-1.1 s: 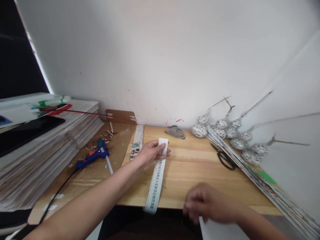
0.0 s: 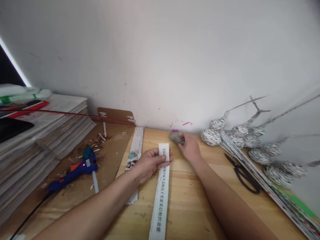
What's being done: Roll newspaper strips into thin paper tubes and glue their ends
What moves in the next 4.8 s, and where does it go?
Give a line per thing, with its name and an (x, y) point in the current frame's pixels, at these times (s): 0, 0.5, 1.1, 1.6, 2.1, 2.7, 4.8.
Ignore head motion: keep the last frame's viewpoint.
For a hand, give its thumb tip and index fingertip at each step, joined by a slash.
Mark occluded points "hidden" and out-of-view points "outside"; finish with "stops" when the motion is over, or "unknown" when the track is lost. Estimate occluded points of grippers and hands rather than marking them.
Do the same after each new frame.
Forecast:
newspaper strip with black headline: (162, 193) (161, 199) (159, 198) (158, 197) (156, 199) (156, 200) hidden
left hand: (169, 156)/(171, 151) (167, 153)/(170, 153) (164, 150)/(168, 151) (166, 150)/(168, 151) stops
right hand: (180, 141)/(180, 138) (179, 141)/(179, 143) (173, 139)/(173, 140) (167, 149)/(163, 154) (166, 151)/(161, 151) (164, 150)/(161, 152) unknown

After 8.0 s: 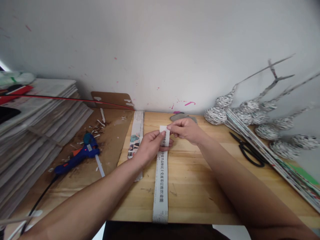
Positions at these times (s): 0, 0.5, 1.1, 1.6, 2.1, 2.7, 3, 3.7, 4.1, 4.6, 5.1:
left hand: (168, 132)/(171, 135) (168, 132)/(171, 136) (169, 133)/(172, 136) (169, 132)/(171, 137) (169, 133)/(172, 137) (170, 134)/(172, 137) (170, 134)/(172, 138) (169, 134)/(172, 138) (172, 138)/(171, 138) (173, 138)/(171, 139) (171, 134)/(169, 136)
right hand: (167, 129)/(168, 131) (171, 121)/(170, 127) (168, 129)/(168, 134) (168, 128)/(168, 132) (166, 128)/(169, 132) (169, 130)/(167, 131) (168, 130)/(167, 134) (166, 129)/(168, 132) (165, 129)/(169, 132) (161, 130)/(170, 133) (166, 128)/(166, 131)

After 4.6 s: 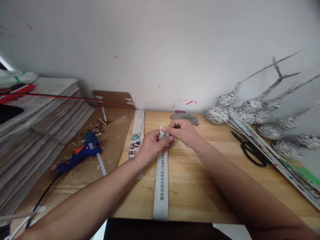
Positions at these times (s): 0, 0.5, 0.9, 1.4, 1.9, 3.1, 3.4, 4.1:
left hand: (174, 137)/(172, 138) (172, 133)/(170, 135) stops
right hand: (162, 129)/(171, 132) (167, 127)/(167, 130) (168, 127)/(169, 130) (168, 130)/(168, 132) (168, 130)/(167, 131) stops

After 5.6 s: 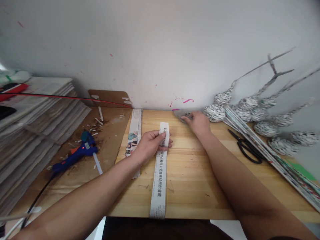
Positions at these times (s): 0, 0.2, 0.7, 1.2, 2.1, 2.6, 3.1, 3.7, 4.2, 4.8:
right hand: (183, 117)/(188, 117) (185, 118)/(186, 120) (169, 124)/(165, 127) (164, 127)/(167, 132) (163, 125)/(165, 129) (161, 125)/(167, 130) (165, 120)/(169, 127) (164, 126)/(168, 131) (163, 125)/(166, 130) (163, 126)/(165, 129)

